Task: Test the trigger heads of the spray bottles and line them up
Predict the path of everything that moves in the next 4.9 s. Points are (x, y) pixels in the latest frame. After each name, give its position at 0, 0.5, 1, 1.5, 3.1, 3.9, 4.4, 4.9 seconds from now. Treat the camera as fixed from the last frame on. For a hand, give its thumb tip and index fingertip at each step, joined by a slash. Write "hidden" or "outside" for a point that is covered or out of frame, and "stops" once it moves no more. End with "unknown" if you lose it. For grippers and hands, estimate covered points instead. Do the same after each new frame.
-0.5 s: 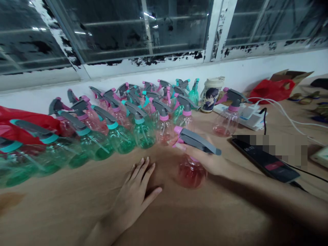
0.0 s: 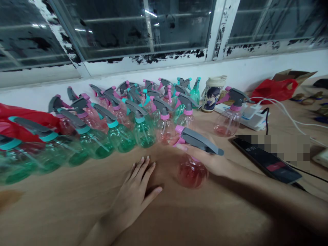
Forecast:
pink spray bottle with grey trigger head: (193, 163) (194, 164) (193, 166) (194, 165) (206, 119) stops
pale pink spray bottle with grey trigger head: (230, 118) (230, 118) (230, 118) (230, 118) (230, 118) (228, 116) (254, 132) (199, 160)
left hand: (160, 188)/(155, 165) (160, 188)/(156, 165) (160, 188)/(155, 164) (160, 186)/(155, 163) (155, 183)/(152, 162) (154, 181)/(153, 159) (154, 181)/(153, 159) (158, 184)/(153, 163)
right hand: (179, 148)/(186, 151) (179, 144)/(183, 150) (177, 151)/(178, 147) (186, 170)/(188, 151) (207, 116)/(210, 109) (232, 100)/(230, 107) (255, 111)/(252, 110) (194, 152)/(195, 145)

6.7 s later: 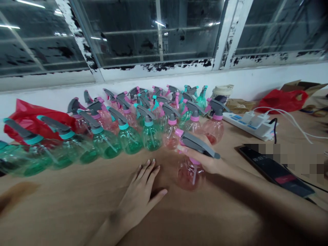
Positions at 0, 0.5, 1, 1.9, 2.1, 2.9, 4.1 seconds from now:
right hand: (180, 149)/(185, 152) (179, 152)/(181, 151) (178, 151)/(180, 150) (179, 151)/(192, 156) (179, 152)/(188, 157) (180, 151)/(180, 150) (179, 151)/(183, 154)

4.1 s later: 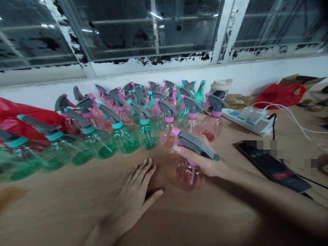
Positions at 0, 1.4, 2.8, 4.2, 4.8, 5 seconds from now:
pale pink spray bottle with grey trigger head: (190, 167) (189, 166) (213, 152) (230, 125) stops
left hand: (161, 191)/(156, 167) (160, 191)/(156, 167) (160, 188)/(155, 165) (139, 202)/(139, 175) outside outside
right hand: (176, 152)/(180, 154) (176, 149)/(181, 155) (222, 154)/(221, 143) (242, 147)/(241, 137) outside outside

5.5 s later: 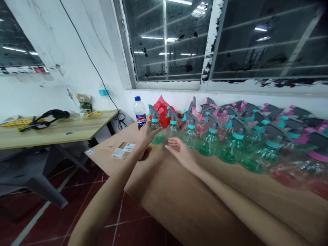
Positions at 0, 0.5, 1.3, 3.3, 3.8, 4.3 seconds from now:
green spray bottle with grey trigger head: (183, 142) (240, 181) outside outside stops
right hand: (167, 147)/(167, 140) (238, 170)/(240, 148) outside outside unknown

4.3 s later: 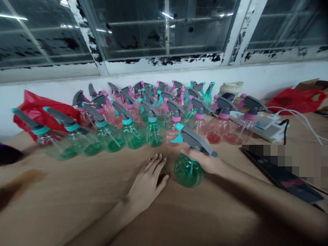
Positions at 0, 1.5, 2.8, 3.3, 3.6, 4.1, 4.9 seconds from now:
green spray bottle with grey trigger head: (189, 163) (190, 164) (190, 165) (190, 165) (191, 166) (189, 165) (125, 197)
right hand: (182, 151)/(182, 151) (184, 151)/(194, 154) (181, 149)/(182, 148) (184, 149)/(179, 147) (184, 151)/(181, 149) (184, 150)/(181, 146) (84, 198)/(99, 168)

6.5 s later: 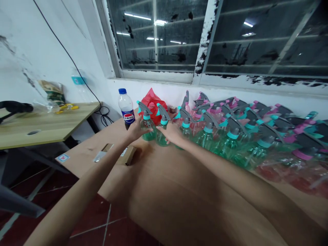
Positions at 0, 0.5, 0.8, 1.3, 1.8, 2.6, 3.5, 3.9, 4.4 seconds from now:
green spray bottle with grey trigger head: (163, 132) (180, 168) (238, 193) outside outside outside outside outside outside
left hand: (153, 129)/(146, 118) (174, 163)/(176, 159) (237, 205)/(229, 184) outside/(322, 220) (305, 223)/(293, 199) (257, 193)/(253, 175) (257, 193)/(255, 176) (256, 193)/(252, 176) (258, 193)/(255, 177)
right hand: (157, 126)/(164, 124) (174, 172)/(184, 159) (234, 209)/(236, 178) outside outside outside outside outside outside

